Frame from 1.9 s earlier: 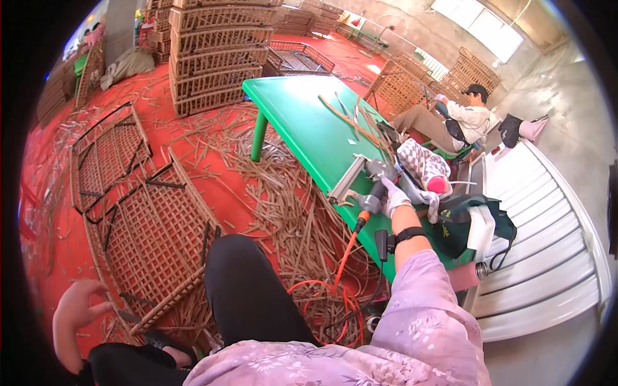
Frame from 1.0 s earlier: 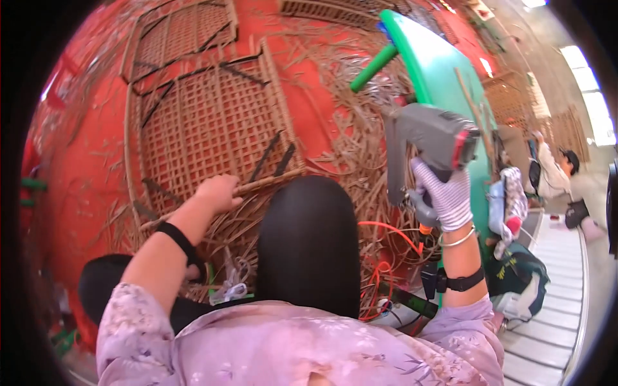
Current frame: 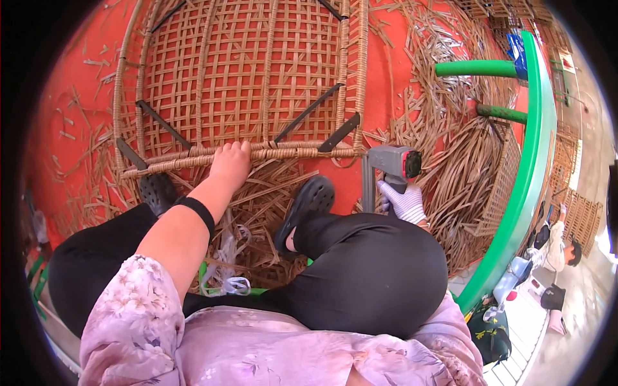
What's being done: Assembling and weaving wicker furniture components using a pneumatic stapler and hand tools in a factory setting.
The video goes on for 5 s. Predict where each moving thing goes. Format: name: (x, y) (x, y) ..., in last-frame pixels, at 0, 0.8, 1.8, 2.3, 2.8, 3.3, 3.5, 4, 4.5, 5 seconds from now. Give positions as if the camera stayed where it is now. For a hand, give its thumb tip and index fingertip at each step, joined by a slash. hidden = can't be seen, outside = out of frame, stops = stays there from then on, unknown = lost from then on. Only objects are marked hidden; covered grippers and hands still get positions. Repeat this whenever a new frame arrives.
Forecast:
gray pneumatic stapler with orange hose: (390, 172) (388, 174) (393, 159) (392, 161) (380, 161) (379, 163) (383, 168) (392, 167) (384, 179) (388, 167)
woven wicker panel with raised sides: (241, 72) (241, 75) (244, 72) (232, 75) (243, 58) (243, 58) (243, 66) (241, 71) stops
left hand: (242, 159)/(242, 152) (242, 160)/(244, 150) (242, 156)/(244, 146) (232, 158)/(230, 136) (278, 195)/(252, 158) (284, 122)/(274, 102) (259, 170)/(256, 141) (247, 162)/(245, 150) (250, 161)/(246, 148) (246, 158)/(241, 147)
right hand: (380, 182)/(384, 187) (374, 183)/(381, 188) (382, 171)/(389, 177) (381, 172)/(387, 179) (372, 171)/(378, 177) (369, 177)/(374, 180) (373, 177)/(378, 181) (382, 176)/(387, 180) (369, 187)/(378, 182) (377, 175)/(380, 177)

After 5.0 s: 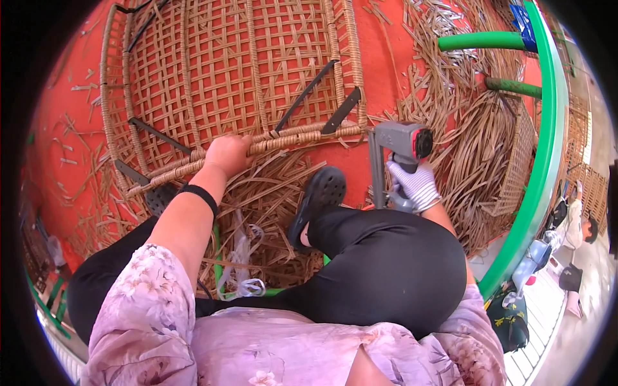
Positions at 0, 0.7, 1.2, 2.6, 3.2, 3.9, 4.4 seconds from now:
gray pneumatic stapler with orange hose: (400, 154) (401, 155) (393, 158) (532, 246) (516, 234) (517, 237) (526, 282)
woven wicker panel with raised sides: (230, 72) (228, 73) (227, 71) (217, 50) (165, 207) (160, 232) (163, 244)
left hand: (250, 157)/(244, 146) (255, 156)/(248, 146) (249, 153)/(244, 143) (184, 135)/(177, 129) (63, 300)/(52, 286) (86, 327)/(72, 319) (63, 302)/(53, 292)
right hand: (388, 164)/(392, 165) (386, 162)/(394, 161) (379, 162)/(383, 162) (544, 248)/(540, 239) (527, 240)/(522, 242) (542, 249)/(536, 243) (428, 333)/(445, 320)

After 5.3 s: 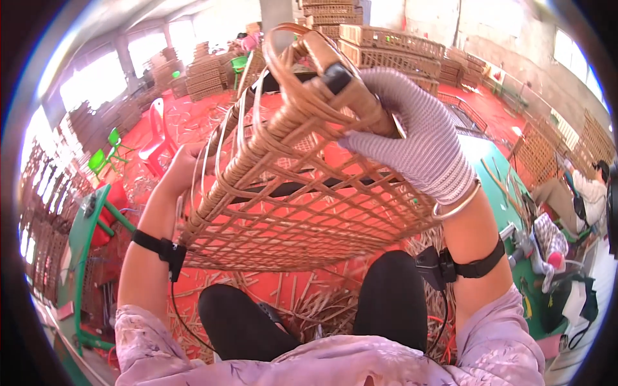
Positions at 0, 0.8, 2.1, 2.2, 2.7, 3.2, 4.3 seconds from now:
woven wicker panel with raised sides: (304, 193) (241, 245) (280, 246) (287, 250) (280, 244) (283, 247) (320, 238)
left hand: (222, 156)/(219, 161) (152, 264)/(169, 258) (208, 241)/(197, 224) (214, 241)/(201, 219) (207, 246)/(204, 227) (191, 245)/(192, 221) (306, 227)/(311, 199)
right hand: (345, 140)/(351, 87) (269, 218)/(271, 192) (295, 225)/(291, 197) (270, 228)/(259, 210) (267, 227)/(256, 218) (317, 217)/(313, 194) (355, 214)/(352, 197)

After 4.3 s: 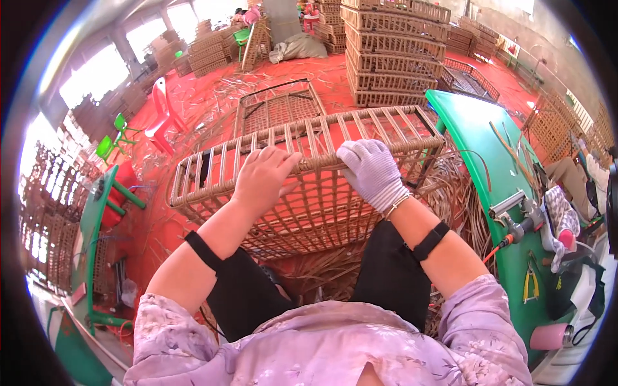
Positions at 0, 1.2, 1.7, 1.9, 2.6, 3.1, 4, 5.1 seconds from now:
woven wicker panel with raised sides: (309, 193) (340, 193) (341, 191) (341, 192) (338, 193) (335, 198) (333, 195) (342, 184)
left hand: (295, 182)/(299, 153) (298, 184)/(298, 158) (296, 182)/(297, 160) (295, 182)/(297, 160) (299, 187)/(299, 165) (297, 196)/(298, 174) (297, 191)/(298, 168) (420, 192)/(432, 156)
right hand: (346, 168)/(342, 150) (417, 167)/(422, 145) (428, 173)/(433, 165) (434, 166)/(437, 159) (432, 161)/(436, 164) (435, 167)/(440, 170) (431, 173)/(432, 180) (467, 151)/(464, 162)

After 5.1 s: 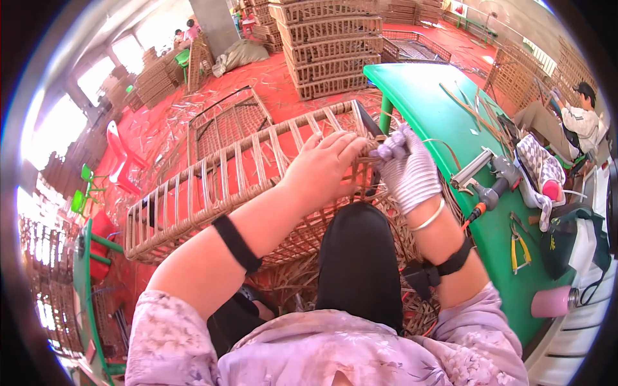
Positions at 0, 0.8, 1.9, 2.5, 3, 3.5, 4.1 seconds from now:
woven wicker panel with raised sides: (266, 198) (261, 219) (218, 233) (211, 234) (211, 229) (209, 234) (207, 234)
left hand: (356, 184)/(360, 141) (291, 192)/(274, 148) (146, 205)/(156, 217) (146, 209)/(150, 217) (142, 213)/(147, 209) (148, 230)/(145, 218) (155, 230)/(142, 228)
right hand: (406, 123)/(403, 137) (465, 131)/(447, 129) (262, 177)/(256, 154) (260, 184)/(248, 160) stops

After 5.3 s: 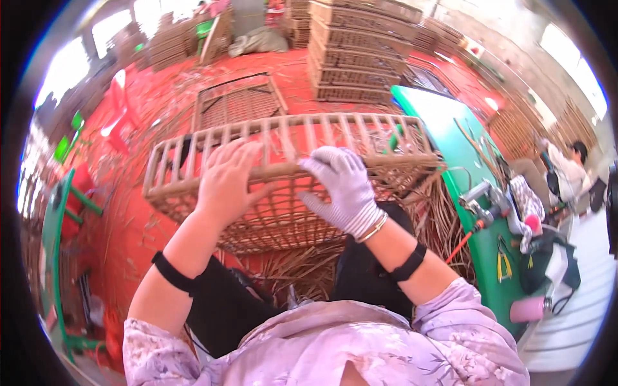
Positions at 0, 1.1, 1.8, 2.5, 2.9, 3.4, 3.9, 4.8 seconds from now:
woven wicker panel with raised sides: (290, 198) (338, 185) (301, 198) (258, 159) (259, 202) (339, 222) (359, 217) (323, 223)
left hand: (272, 184)/(263, 145) (257, 176)/(248, 144) (276, 180)/(263, 142) (187, 161)/(178, 143) (206, 210)/(199, 192) (275, 283)/(267, 262) (283, 272)/(268, 277) (219, 248)/(208, 260)
right hand: (306, 195)/(310, 165) (458, 150)/(457, 156) (453, 146)/(428, 152) outside (235, 227)/(259, 208) (340, 289)/(324, 259) (405, 216)/(409, 189) (358, 233)/(372, 217)

